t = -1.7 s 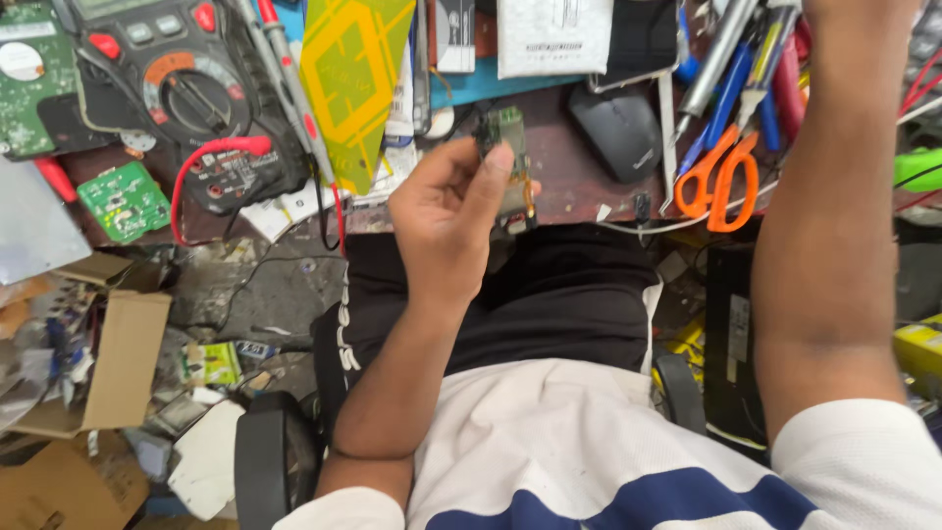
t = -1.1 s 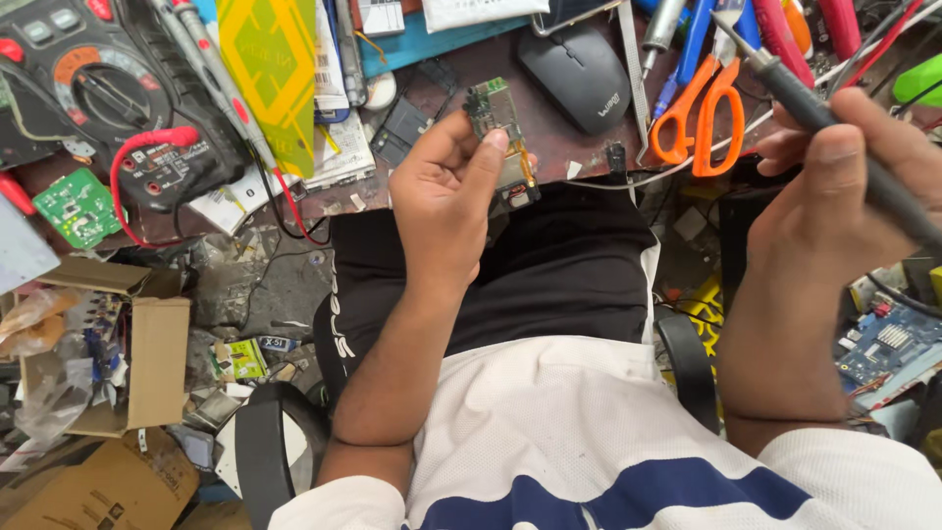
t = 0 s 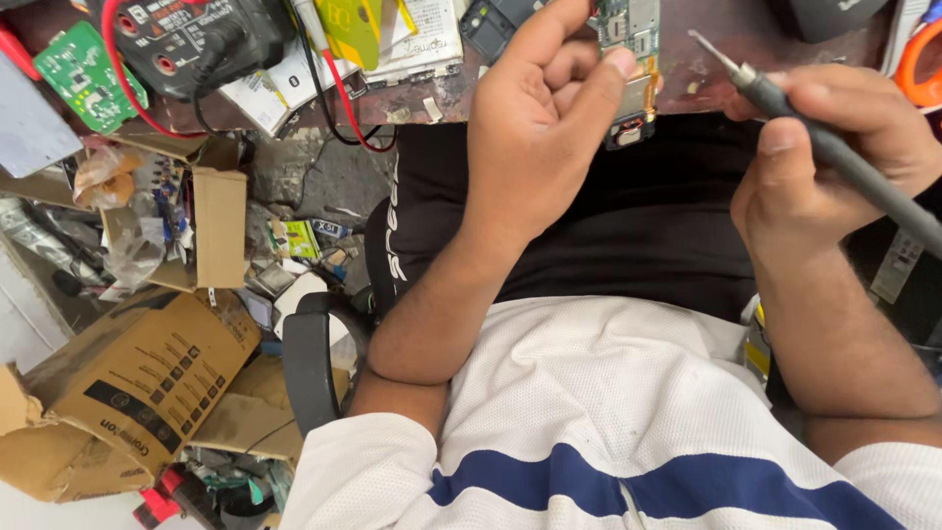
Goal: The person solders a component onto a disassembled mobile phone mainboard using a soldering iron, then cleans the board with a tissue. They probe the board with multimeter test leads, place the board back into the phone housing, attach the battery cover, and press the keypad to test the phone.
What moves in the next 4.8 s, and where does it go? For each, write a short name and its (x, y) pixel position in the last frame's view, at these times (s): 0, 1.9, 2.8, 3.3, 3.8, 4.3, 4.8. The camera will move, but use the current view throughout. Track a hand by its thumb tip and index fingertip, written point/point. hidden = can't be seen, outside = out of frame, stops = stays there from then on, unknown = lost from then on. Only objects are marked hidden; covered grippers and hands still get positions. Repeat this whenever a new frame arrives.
soldering iron with dark handle: (824, 144) hidden (762, 180) (754, 175) (759, 175) (758, 179) (768, 178)
left hand: (624, 57)/outside (625, 70)/outside (620, 63)/outside (625, 56)/(610, 14) (626, 55)/(609, 5) (628, 53)/(615, 16) (628, 47)/(616, 14)
right hand: (778, 123)/(809, 93) outside (694, 143)/(729, 126) (689, 138)/(722, 124) (696, 141)/(727, 127) (698, 144)/(730, 131) (709, 145)/(741, 134)

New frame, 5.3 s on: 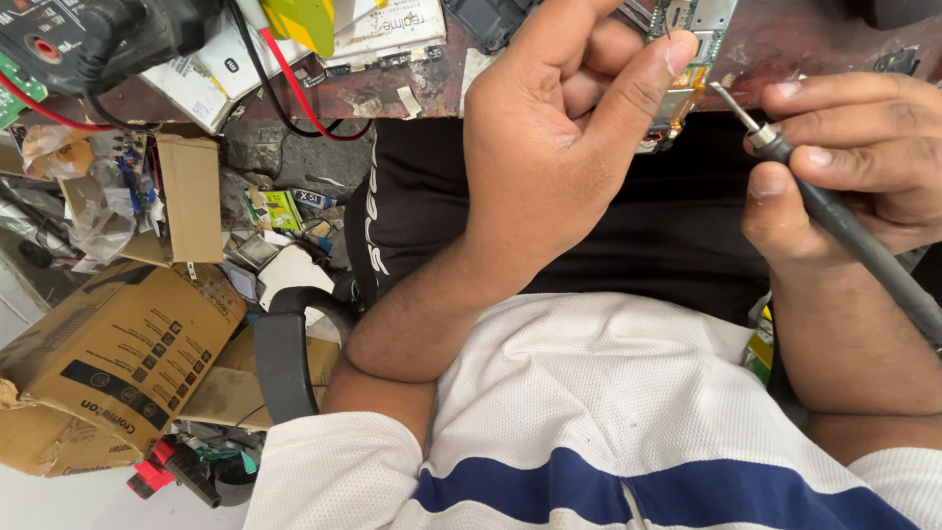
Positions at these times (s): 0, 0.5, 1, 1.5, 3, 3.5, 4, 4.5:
soldering iron with dark handle: (832, 211) (826, 210) (821, 210) (823, 209) (796, 208) stops
left hand: (673, 50)/(661, 9) (667, 57)/(658, 11) (673, 51)/outside (664, 64)/outside (662, 58)/(634, 51) (658, 63)/(629, 61) (656, 56)/(628, 50) (657, 54)/(627, 35)
right hand: (754, 158)/(801, 150) (750, 161)/(796, 151) (750, 158)/(793, 149) (752, 156)/(797, 146) (717, 160)/(773, 156) (716, 167)/(776, 156) (713, 173)/(770, 163) (720, 164)/(774, 156)

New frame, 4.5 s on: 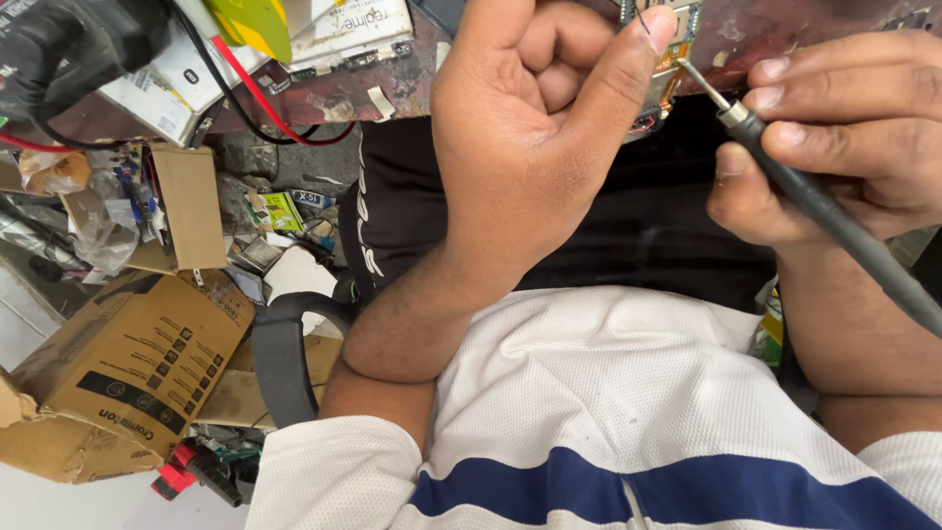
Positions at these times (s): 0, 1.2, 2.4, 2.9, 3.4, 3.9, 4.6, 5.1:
small phone mainboard: (667, 44) (668, 37) (667, 47) (667, 31) (651, 5) outside outside (608, 31)
soldering iron with dark handle: (807, 194) (803, 187) (808, 198) (847, 196) (903, 171) outside hidden hidden
left hand: (648, 35)/(616, 17) (652, 36)/(617, 23) (646, 43)/(611, 18) (647, 35)/outside (635, 8)/outside outside (608, 12)/outside (602, 36)/outside
right hand: (722, 147)/(780, 137) (721, 139)/(779, 131) (728, 163)/(783, 143) (758, 160)/(831, 130) (853, 114)/(894, 88) outside unknown

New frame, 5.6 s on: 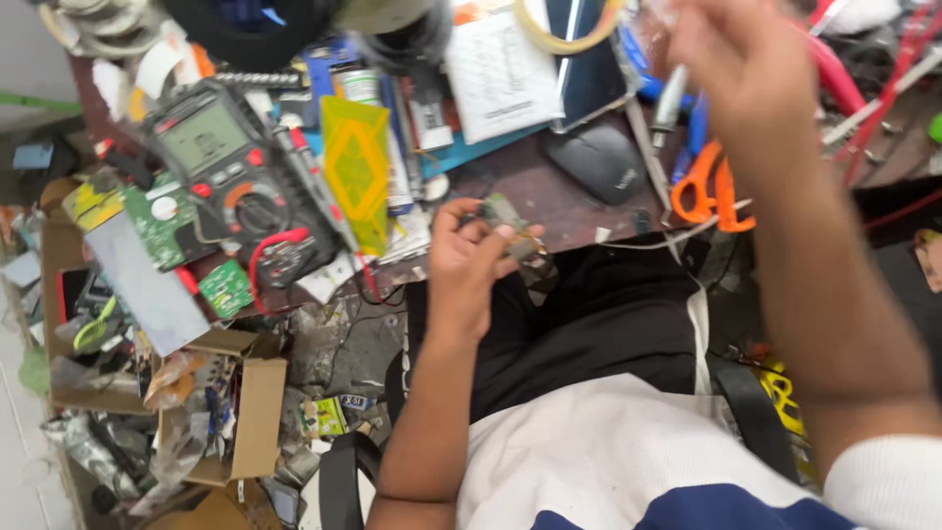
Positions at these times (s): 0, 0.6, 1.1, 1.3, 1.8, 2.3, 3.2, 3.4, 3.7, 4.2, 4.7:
small phone mainboard: (512, 231) (506, 248) (577, 227) (574, 220) (576, 224) (542, 242) (542, 242) (542, 242) (542, 242) (554, 237) (555, 237)
left hand: (507, 231)/(482, 207) (491, 249)/(476, 210) (567, 225)/(577, 192) (568, 221)/(576, 195) (580, 237)/(559, 221) (614, 290)/(582, 256) (676, 404)/(665, 366) (547, 307)/(545, 299) (519, 268)/(522, 244) (526, 259)/(537, 234) (527, 258)/(536, 233)

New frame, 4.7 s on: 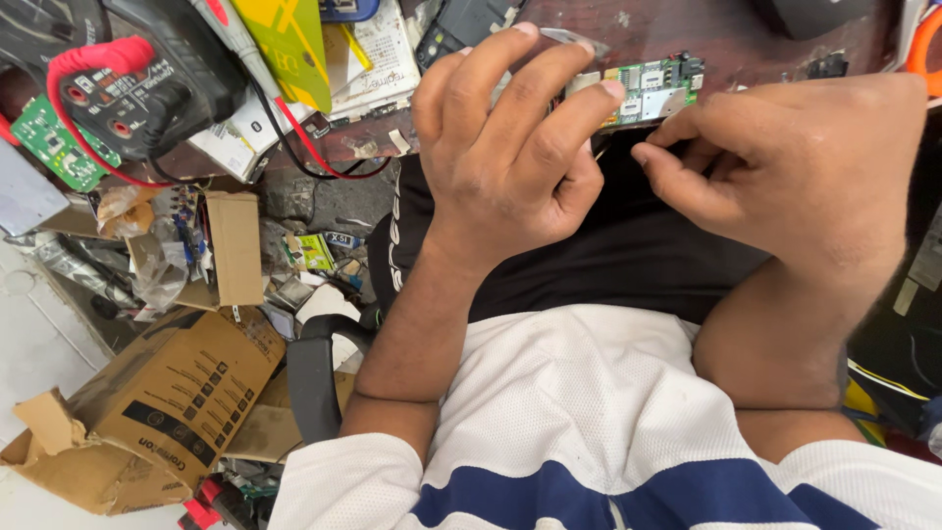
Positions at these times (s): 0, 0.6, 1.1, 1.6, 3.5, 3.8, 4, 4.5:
small phone mainboard: (637, 91) (632, 97) (626, 91) (630, 85) (637, 115) stops
left hand: (573, 120)/(606, 82) (598, 120)/(599, 82) (587, 113)/(584, 69) (598, 102)/(595, 55) outside outside outside outside
right hand: (643, 140)/(677, 126) (638, 156)/(662, 147) (624, 145)/(644, 129) (622, 135)/(650, 126) unknown

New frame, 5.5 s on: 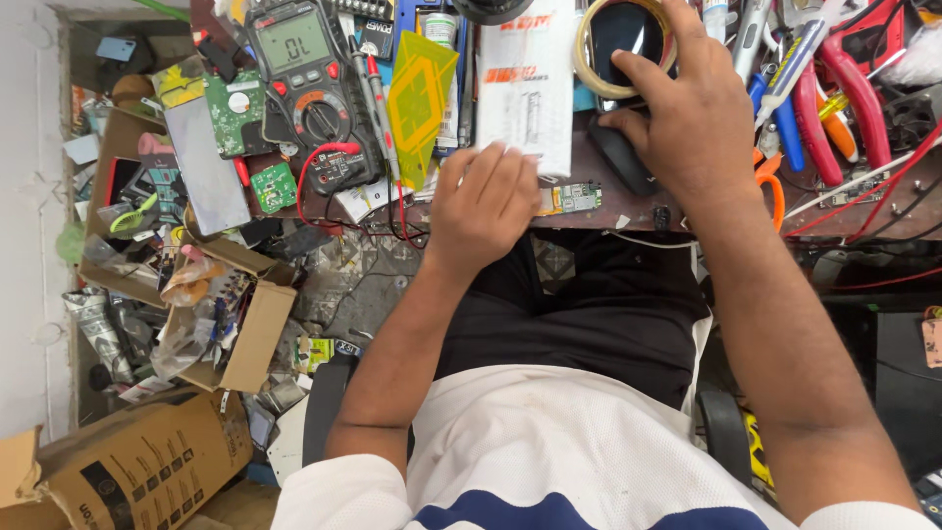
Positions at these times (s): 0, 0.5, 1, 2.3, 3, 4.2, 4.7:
white packet with orange print: (525, 88) (482, 125) (542, 134) (540, 68) stops
roll of beige tape: (624, 47) (670, 31) hidden hidden (662, 27) (662, 27) hidden
black smartphone: (618, 59) (631, 39) (663, 42) (663, 42) (663, 42) (663, 42) hidden
left hand: (532, 177)/(529, 159) (474, 216)/(467, 207) (529, 241)/(532, 229) (570, 201)/(566, 187) (575, 179)/(565, 163) (560, 244)/(522, 153) (643, 236)/(661, 217)
right hand: (610, 127)/(626, 66) (656, 67)/(685, 27) (716, 12)/(739, 36) unknown

